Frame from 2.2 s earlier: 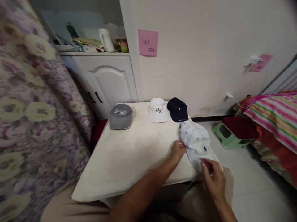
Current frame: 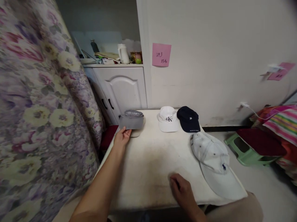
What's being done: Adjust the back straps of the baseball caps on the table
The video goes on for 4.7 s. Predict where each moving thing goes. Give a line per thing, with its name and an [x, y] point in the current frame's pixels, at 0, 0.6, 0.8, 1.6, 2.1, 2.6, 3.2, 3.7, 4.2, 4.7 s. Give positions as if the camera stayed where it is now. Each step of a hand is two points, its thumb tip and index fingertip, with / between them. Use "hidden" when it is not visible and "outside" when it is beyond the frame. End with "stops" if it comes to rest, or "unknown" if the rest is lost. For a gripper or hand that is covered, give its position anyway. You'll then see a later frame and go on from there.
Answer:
grey baseball cap with white lettering: [131, 120] [170, 172] [173, 181] [174, 218] outside outside outside outside outside outside
left hand: [125, 125]/[125, 124] [160, 193]/[160, 181] [159, 212]/[163, 194] outside/[165, 219] [162, 216]/[162, 212] outside outside outside/[173, 219] outside/[165, 209] outside/[161, 220]
right hand: [173, 180]/[170, 182] [192, 156]/[181, 156] [189, 162]/[183, 159] [197, 168]/[179, 169] [200, 206]/[191, 206] [205, 193]/[203, 200] [197, 217]/[195, 216] [194, 213]/[187, 203] outside/[172, 209] [173, 221]/[169, 210]

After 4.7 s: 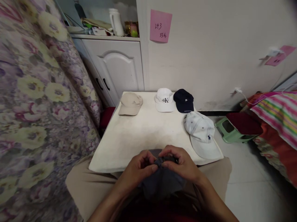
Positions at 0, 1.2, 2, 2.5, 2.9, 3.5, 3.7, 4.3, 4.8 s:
left hand: [159, 166]/[153, 166] [161, 163]/[155, 163] [158, 161]/[156, 161] [158, 160]/[156, 160] [159, 160]/[157, 160] [157, 159]/[154, 158] [157, 161]/[155, 160] [158, 161]/[159, 157] [158, 160]/[157, 156]
right hand: [162, 165]/[160, 158] [162, 168]/[160, 159] [164, 163]/[160, 159] [165, 166]/[162, 163] [162, 161]/[162, 158] [160, 163]/[159, 156] [161, 167]/[161, 159] [161, 163]/[163, 157] [163, 155]/[163, 154]

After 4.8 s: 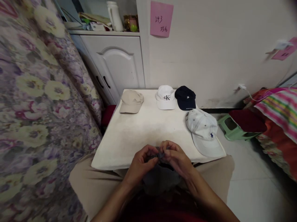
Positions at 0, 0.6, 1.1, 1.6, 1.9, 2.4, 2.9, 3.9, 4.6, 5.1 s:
grey baseball cap with white lettering: [161, 176] [162, 177] [162, 177] [163, 178] [162, 176] [161, 174] [155, 174] [161, 177] stops
left hand: [160, 159]/[158, 154] [159, 160]/[160, 153] [158, 160]/[158, 153] [158, 159]/[157, 155] [160, 160]/[159, 155] [154, 159]/[152, 153] [146, 154]/[147, 148] [157, 159]/[155, 153] [155, 155]/[157, 151] [155, 156]/[157, 156]
right hand: [165, 154]/[165, 153] [159, 155]/[161, 157] [160, 155]/[163, 156] [161, 155]/[163, 157] [160, 154]/[161, 157] [165, 152]/[166, 154] [182, 145]/[183, 147] [163, 152]/[165, 155] [161, 155]/[165, 158] [160, 157]/[166, 161]

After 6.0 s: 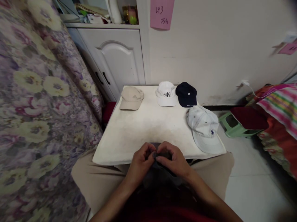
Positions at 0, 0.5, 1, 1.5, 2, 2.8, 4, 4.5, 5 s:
left hand: [156, 153]/[156, 153] [157, 155]/[155, 153] [159, 155]/[159, 159] [159, 155]/[158, 157] [160, 156]/[159, 157] [160, 159]/[159, 158] stops
right hand: [157, 158]/[158, 154] [159, 158]/[158, 156] [162, 153]/[164, 150] [162, 153]/[162, 151] [164, 154]/[162, 153] [165, 156]/[164, 155] [167, 155]/[164, 155] [169, 156]/[165, 157] [164, 154]/[162, 150]

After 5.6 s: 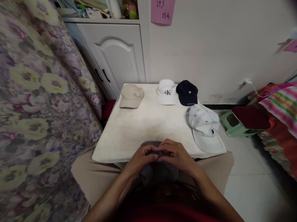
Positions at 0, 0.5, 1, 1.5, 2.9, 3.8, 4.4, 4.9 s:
grey baseball cap with white lettering: [159, 169] [159, 169] [158, 169] [158, 168] [155, 162] [165, 128] [168, 128] [168, 136]
left hand: [159, 157]/[159, 155] [152, 150]/[153, 152] [157, 153]/[153, 156] [154, 154]/[149, 155] [144, 138]/[148, 143] [150, 105]/[153, 103] [157, 117]/[155, 110] [155, 118]/[156, 114]
right hand: [158, 160]/[154, 152] [158, 158]/[156, 150] [156, 158]/[154, 152] [157, 155]/[156, 150] [176, 153]/[158, 153] [180, 135]/[176, 130] [181, 128]/[181, 121] [180, 132]/[178, 127]

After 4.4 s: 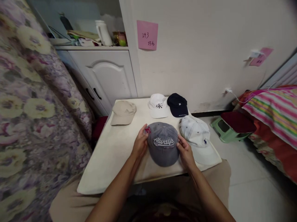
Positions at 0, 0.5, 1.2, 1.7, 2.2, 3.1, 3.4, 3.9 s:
grey baseball cap with white lettering: [163, 144] [164, 152] [161, 137] stops
beige baseball cap: [124, 113] [124, 113] [124, 113] [124, 113] [124, 113] [124, 126] [143, 147] [147, 195]
left hand: [151, 134]/[148, 126] [150, 135]/[150, 130] [151, 134]/[150, 129] [156, 151]/[153, 142] [123, 128]/[124, 127] [119, 147]/[114, 138] [133, 175]/[133, 162] [119, 193]/[127, 180]
right hand: [176, 142]/[175, 134] [176, 146]/[173, 141] [175, 140]/[173, 136] [176, 146]/[174, 140] [176, 146]/[175, 142] [176, 147]/[175, 144] [172, 140]/[160, 139] [173, 161]/[164, 155]

